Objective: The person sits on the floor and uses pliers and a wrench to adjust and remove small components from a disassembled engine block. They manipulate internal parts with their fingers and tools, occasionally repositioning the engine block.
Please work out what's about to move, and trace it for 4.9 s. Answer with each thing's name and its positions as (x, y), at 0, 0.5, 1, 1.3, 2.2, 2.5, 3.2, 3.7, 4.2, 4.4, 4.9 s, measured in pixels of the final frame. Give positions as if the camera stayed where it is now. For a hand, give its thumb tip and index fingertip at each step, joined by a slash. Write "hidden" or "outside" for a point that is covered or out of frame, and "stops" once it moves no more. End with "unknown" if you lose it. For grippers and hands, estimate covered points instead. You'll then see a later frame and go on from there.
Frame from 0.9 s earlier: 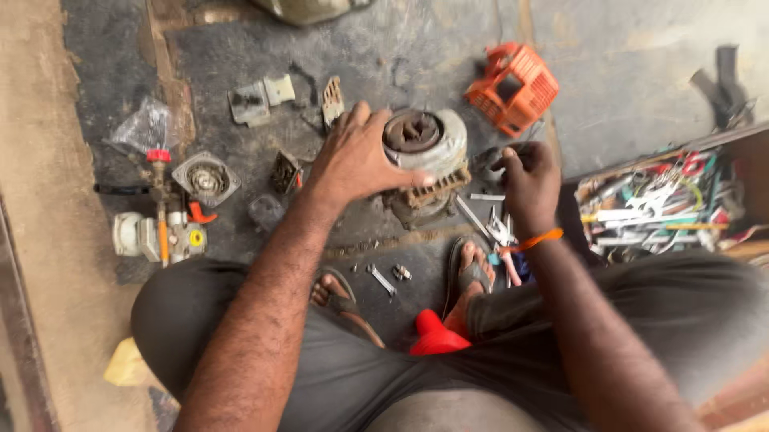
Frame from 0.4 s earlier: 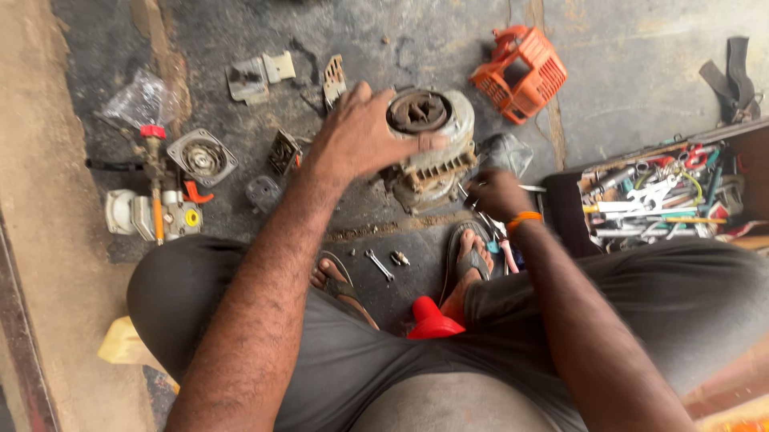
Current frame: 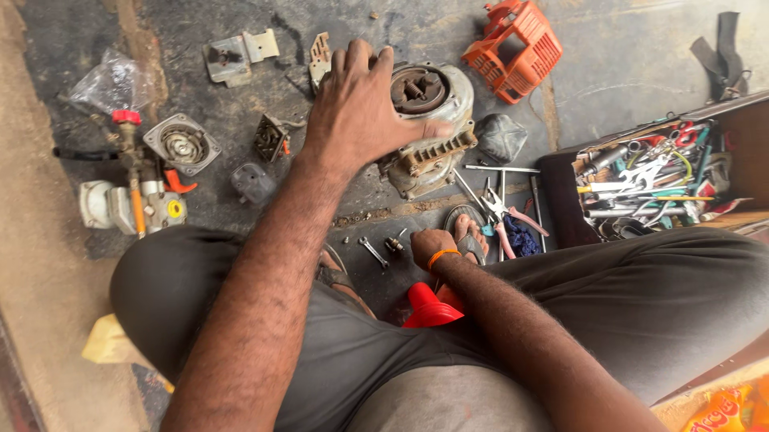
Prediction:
pink-handled pliers: (503, 217) (503, 217) (503, 217) (503, 217) (543, 162) (587, 169) (675, 119) (571, 94) (574, 102) (545, 124) (532, 108)
dark blue rag: (521, 238) (521, 238) (521, 238) (521, 238) (495, 186) (501, 189) (494, 204) stops
small hex key: (402, 233) (408, 249) stops
left hand: (444, 141)/(381, 57) (441, 152)/(397, 56) (444, 148)/(403, 48) (443, 149)/(403, 52) stops
right hand: (410, 247)/(416, 239) (474, 176)/(492, 173) (518, 191)/(540, 189) (512, 189)/(531, 178) (526, 143)/(527, 143) (556, 131)/(576, 132) (689, 109)/(651, 117) (536, 133)/(563, 117) (504, 128)/(535, 121) (502, 150)/(529, 140) (491, 146)/(521, 130)

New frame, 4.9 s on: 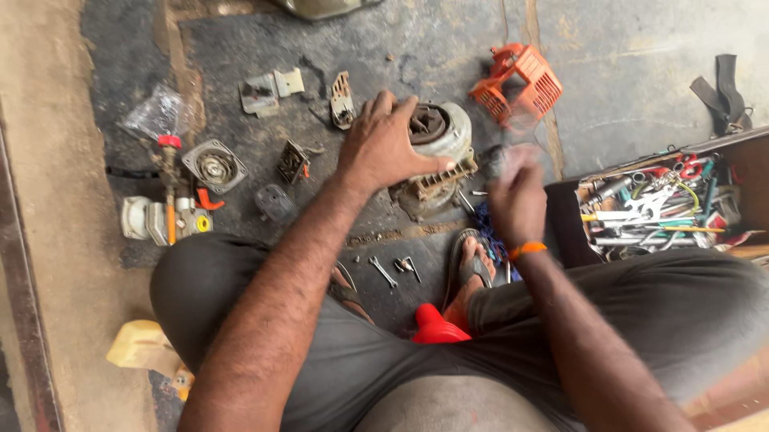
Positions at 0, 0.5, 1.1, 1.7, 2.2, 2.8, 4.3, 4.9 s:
grey metal engine block: (435, 157) (435, 157) (436, 150) (436, 144) (439, 134) (435, 131) (402, 159) (426, 168)
pink-handled pliers: (519, 142) (520, 140) (541, 134) (543, 129) (508, 123) (506, 115) (470, 126) (495, 108)
left hand: (446, 171)/(410, 96) (447, 167)/(406, 96) (447, 160)/(403, 92) (452, 140)/(390, 92) (448, 109)/(386, 109) (441, 105)/(383, 115) (384, 112)/(345, 116) (412, 123)/(363, 144)
right hand: (487, 174)/(514, 161) (491, 176)/(521, 150) (490, 158)/(515, 151) (498, 162)/(518, 155) (485, 151)/(475, 144) (478, 145)/(470, 144) (434, 147)/(451, 141) (460, 138)/(476, 123)

